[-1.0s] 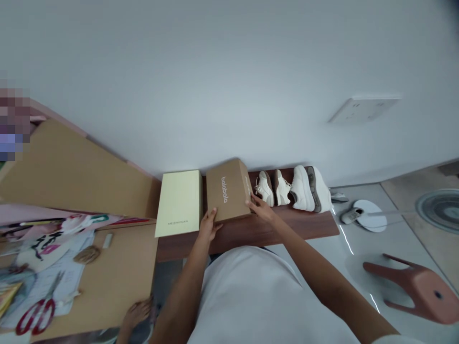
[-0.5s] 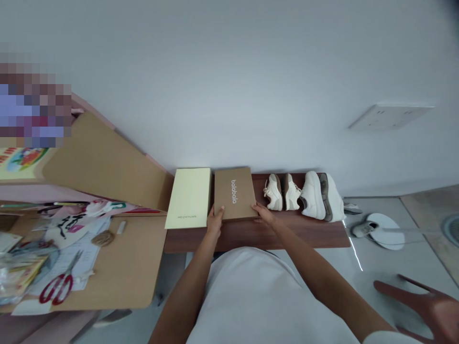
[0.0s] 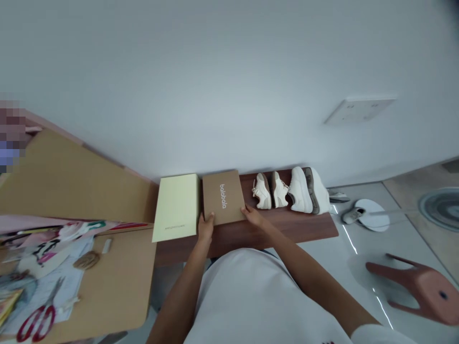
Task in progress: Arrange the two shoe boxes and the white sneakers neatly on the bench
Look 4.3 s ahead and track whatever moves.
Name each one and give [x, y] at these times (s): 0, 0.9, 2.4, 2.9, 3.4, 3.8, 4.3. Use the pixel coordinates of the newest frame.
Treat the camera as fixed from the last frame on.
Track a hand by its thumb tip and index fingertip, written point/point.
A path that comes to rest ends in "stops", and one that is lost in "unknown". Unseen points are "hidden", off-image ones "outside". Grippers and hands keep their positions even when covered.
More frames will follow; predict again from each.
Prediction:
small cream sneaker: [280, 190] [278, 189] [270, 187] stops
left hand: [213, 213]/[206, 210] [262, 210]/[258, 203] [261, 205]/[262, 199] [277, 209]/[278, 202] [299, 213]/[295, 207] [305, 208]/[303, 206] [306, 207]/[306, 204]
right hand: [240, 207]/[241, 204] [279, 207]/[280, 202] [273, 202]/[268, 201] [298, 196]/[294, 193] [322, 214]/[321, 208] [325, 208]/[326, 208] [319, 205]/[319, 206]

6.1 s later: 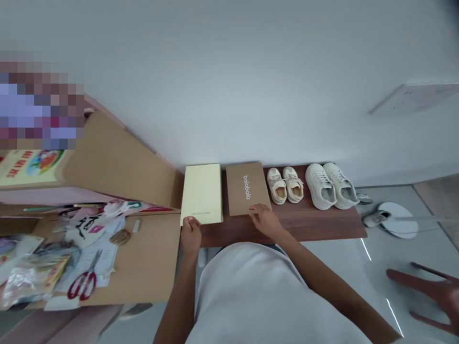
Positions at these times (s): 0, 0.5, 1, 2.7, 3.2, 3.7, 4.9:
large white sneaker: [341, 185] [341, 185] [341, 185] [341, 185] [341, 185] [341, 185] [353, 181]
left hand: [192, 219]/[197, 223] [179, 214]/[178, 212] [184, 205]/[189, 208] [252, 215]/[242, 200] [272, 223]/[266, 204] [287, 196]/[283, 192] [335, 194]/[333, 195]
right hand: [251, 216]/[248, 213] [237, 217]/[241, 200] [210, 208]/[218, 197] [262, 203]/[258, 204] [275, 201]/[274, 199] [296, 196]/[298, 195] [361, 193]/[358, 198]

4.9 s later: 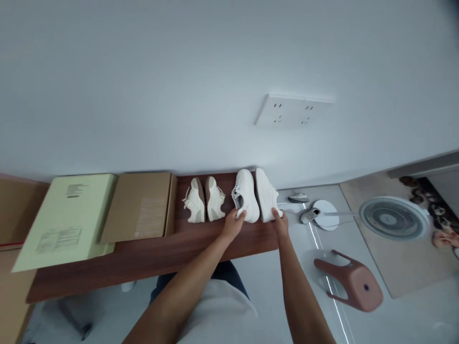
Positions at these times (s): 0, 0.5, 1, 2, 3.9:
large white sneaker: [267, 195] [264, 196] [261, 197] [261, 203] [238, 220]

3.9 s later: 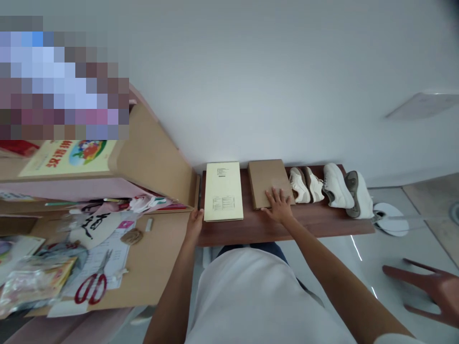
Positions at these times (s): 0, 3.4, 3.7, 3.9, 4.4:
left hand: [201, 209]/[201, 207] [212, 203]/[212, 201] unknown
right hand: [262, 209]/[266, 193] [229, 199]/[234, 190] [243, 199]/[243, 192] [238, 201]/[243, 193] [231, 208]/[236, 196]

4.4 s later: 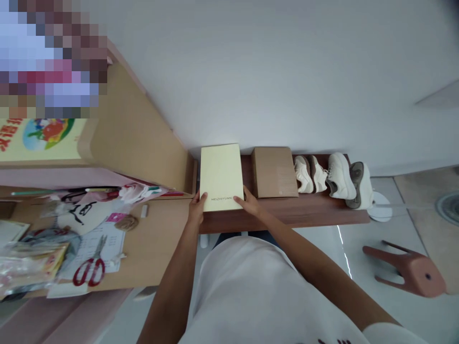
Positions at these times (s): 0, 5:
left hand: [207, 193]/[205, 190] [302, 192]/[293, 184]
right hand: [233, 198]/[237, 185] [316, 190]/[318, 185]

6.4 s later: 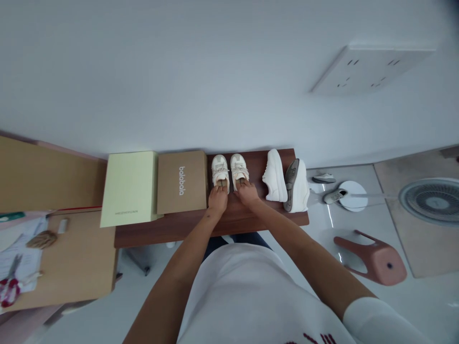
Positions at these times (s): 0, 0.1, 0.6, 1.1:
left hand: [224, 193]/[228, 193] [223, 193]/[227, 192] [252, 199]/[253, 186] [277, 198]/[272, 195]
right hand: [236, 193]/[238, 189] [236, 193]/[237, 189] [277, 191]/[278, 187] [292, 209]/[296, 202]

